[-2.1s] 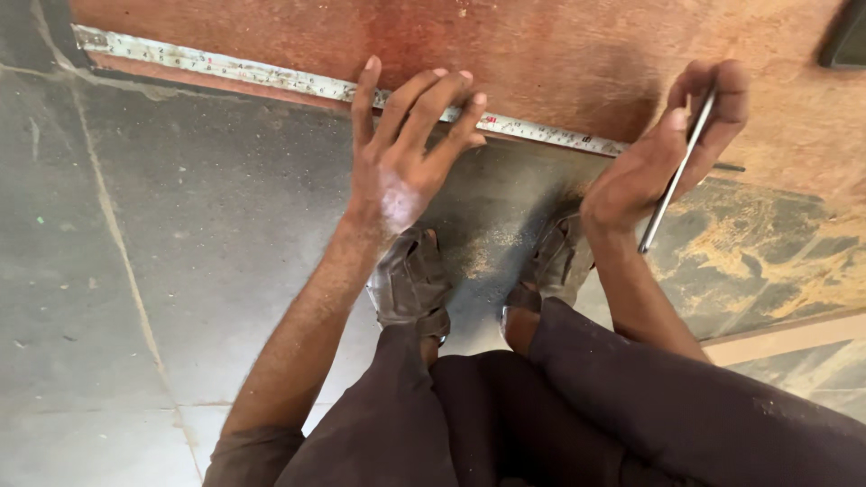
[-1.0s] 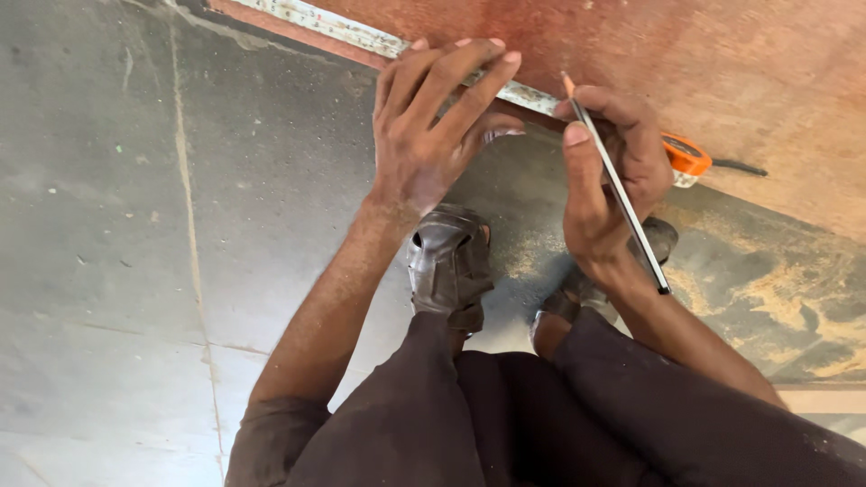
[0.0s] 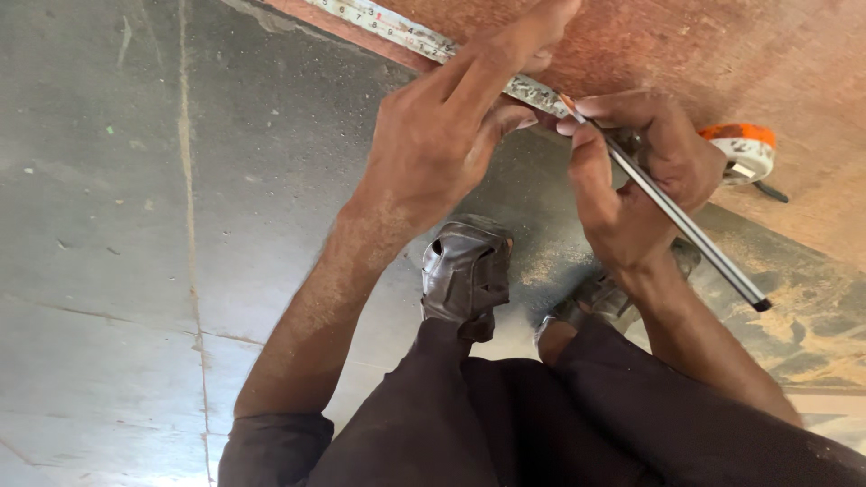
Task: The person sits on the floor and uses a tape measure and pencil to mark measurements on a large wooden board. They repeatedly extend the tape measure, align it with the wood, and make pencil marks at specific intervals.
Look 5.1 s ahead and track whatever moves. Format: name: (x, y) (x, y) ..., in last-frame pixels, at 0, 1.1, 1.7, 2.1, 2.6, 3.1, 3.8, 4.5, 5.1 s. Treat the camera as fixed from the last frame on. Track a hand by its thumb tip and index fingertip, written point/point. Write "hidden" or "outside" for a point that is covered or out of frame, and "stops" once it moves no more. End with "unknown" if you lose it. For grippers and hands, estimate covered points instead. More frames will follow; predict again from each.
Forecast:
orange and white tape measure: (739, 152) (730, 131) (741, 139) (717, 162) (706, 166) (700, 157) (843, 232) (851, 230) (789, 197)
black and white striped pencil: (663, 202) (659, 187) (656, 197) (674, 182) (664, 187) (688, 211) (830, 284) (834, 278) (760, 272)
left hand: (523, 114)/(539, 36) (530, 113)/(541, 8) (530, 110)/(545, 14) (528, 101)/(540, 17) (538, 109)/(572, 40) (528, 188)/(541, 175) (694, 255)/(749, 235) (695, 212)/(732, 191) (541, 83)/(412, 13)
right hand: (594, 121)/(591, 112) (585, 105)/(584, 104) (623, 94)/(624, 89) (629, 141)/(652, 131) (636, 147)/(652, 133) (659, 172)/(661, 157) (813, 235)/(811, 240) (804, 224)/(805, 233) (761, 202)/(794, 181)

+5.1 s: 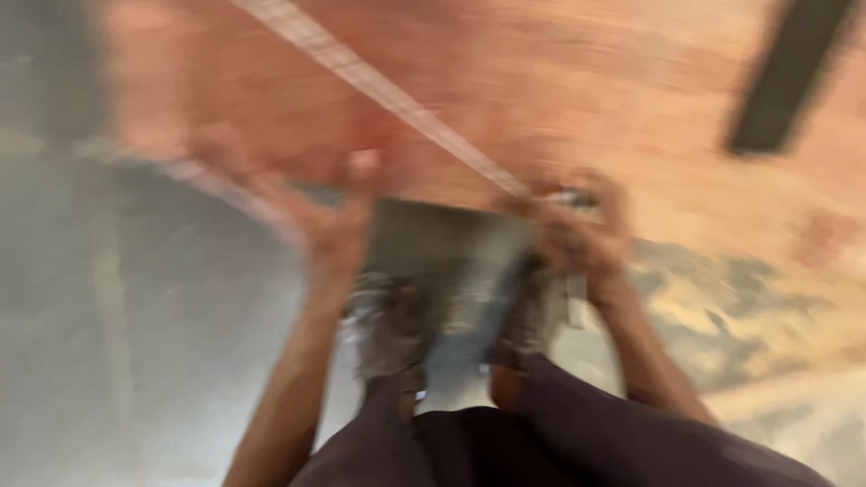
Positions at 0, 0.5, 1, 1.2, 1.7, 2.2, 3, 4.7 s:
orange and white tape measure: (568, 203) (549, 231) (538, 244) (540, 258) (696, 253) (757, 324) (787, 280) (797, 253)
black and white striped pencil: (575, 264) (545, 258) (535, 269) (538, 296) (741, 346) (814, 358) outside hidden
right hand: (554, 212)/(565, 192) (523, 240)/(533, 216) (510, 254)/(522, 231) (518, 266)/(537, 248) (762, 300)/(791, 271) (839, 312)/(829, 300) outside unknown

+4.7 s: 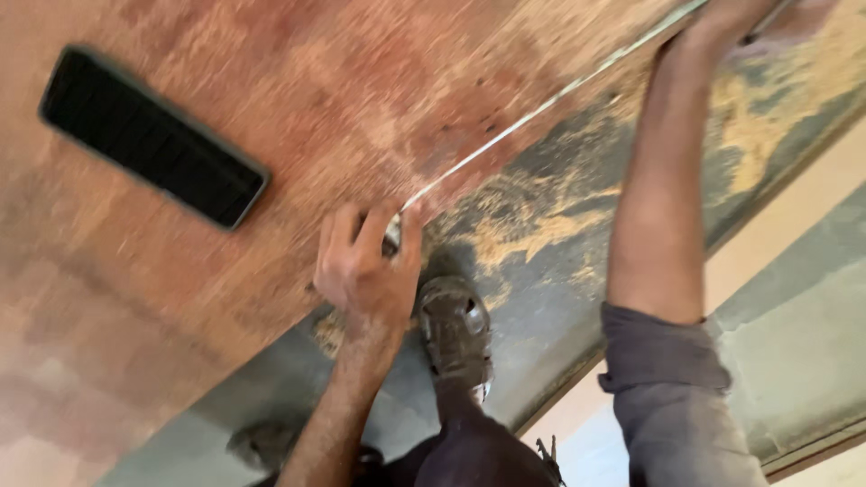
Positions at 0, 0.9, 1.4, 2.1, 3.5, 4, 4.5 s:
orange and white tape measure: (391, 235) (339, 324) (283, 318) (292, 310) (287, 310) (284, 305) outside
black and white striped pencil: hidden (668, 150) (615, 135) (596, 138) (585, 114) (586, 116) (470, 306)
left hand: (413, 213)/(397, 207) (347, 300)/(337, 295) (303, 294)/(289, 293) (302, 280)/(297, 280) (300, 282)/(293, 275) (305, 284)/(296, 276) (165, 484)/(167, 458)

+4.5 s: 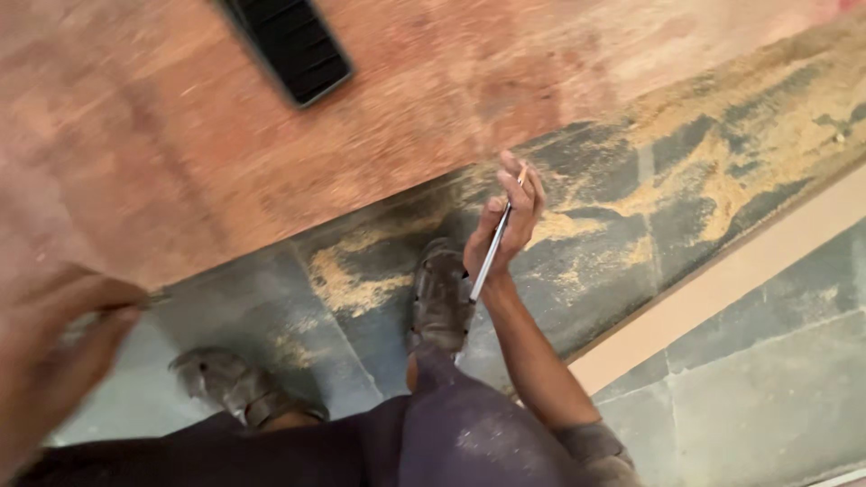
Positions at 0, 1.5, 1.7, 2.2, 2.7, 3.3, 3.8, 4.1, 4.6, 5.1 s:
orange and white tape measure: (84, 325) (128, 302) (132, 294) (196, 257) (166, 260) (68, 301) (57, 311) stops
black and white striped pencil: (498, 235) (242, 247) (252, 236) (233, 250) (20, 310) (46, 300) (72, 317) (71, 315) (66, 322) (65, 320)
left hand: (180, 298)/(182, 282) outside outside (166, 300)/(148, 276) (183, 290)/(168, 272) (94, 316)/(63, 305) (70, 326)/(41, 318) stops
right hand: (492, 199)/(498, 174) (229, 242)/(231, 232) (239, 228)/(243, 228) (218, 242)/(218, 230) (1, 309)/(46, 296) (38, 289)/(41, 281) (64, 301)/(62, 302) (60, 298)/(62, 298) (53, 304)/(58, 303) (51, 302)/(57, 297)

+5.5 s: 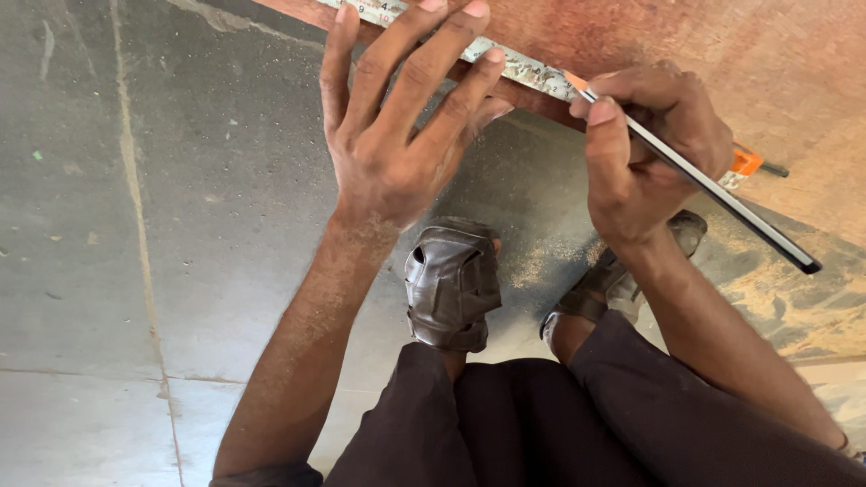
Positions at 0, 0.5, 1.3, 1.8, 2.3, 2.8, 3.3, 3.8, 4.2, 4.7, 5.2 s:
orange and white tape measure: (740, 165) (736, 162) (738, 165) (750, 164) (750, 140) (745, 113) (733, 114) (720, 112) stops
black and white striped pencil: (690, 170) (678, 169) (690, 169) (711, 167) (703, 162) (688, 145) (674, 162) (665, 174) (668, 178) (670, 179) (674, 184)
left hand: (503, 104)/(498, 67) (495, 107)/(498, 68) (496, 110)/(499, 70) (518, 131)/(521, 57) (528, 101)/(545, 91) (524, 96)/(540, 96) (523, 113)/(516, 85) (520, 93)/(516, 83) (522, 103)/(516, 88) stops
right hand: (607, 91)/(609, 90) (598, 89)/(598, 89) (615, 89)/(616, 89) (654, 96)/(648, 77) (652, 102)/(651, 84) (649, 101)/(653, 79) (621, 113)/(632, 107) (585, 119)/(600, 108) (602, 127)/(609, 117) stops

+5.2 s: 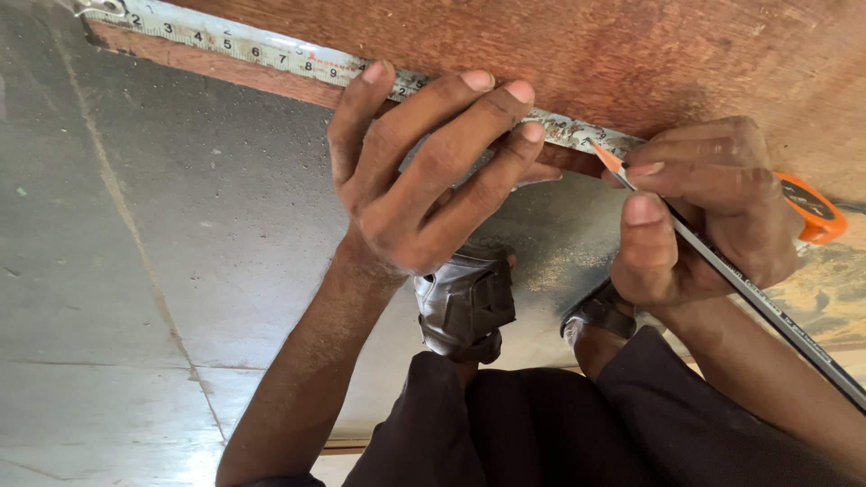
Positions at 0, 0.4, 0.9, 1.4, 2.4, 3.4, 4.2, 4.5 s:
orange and white tape measure: (809, 211) (808, 211) (807, 210) (806, 210) (814, 214) (824, 217) (852, 257) (845, 257)
black and white striped pencil: (729, 273) (727, 276) (724, 271) (719, 268) (734, 260) (744, 254) (691, 217) (690, 215)
left hand: (546, 152)/(537, 136) (545, 153)/(537, 137) (548, 155)/(537, 136) (547, 147)/(536, 137) (548, 154)/(535, 135) (547, 154)/(536, 138) (535, 156)/(505, 80) (268, 77)/(113, 3)
right hand: (646, 186)/(656, 171) (642, 183)/(656, 167) (640, 177)/(654, 160) (635, 173)/(649, 157) (641, 161)/(653, 150) (660, 151)/(665, 139) (638, 122)/(677, 127) (641, 129)/(675, 137)

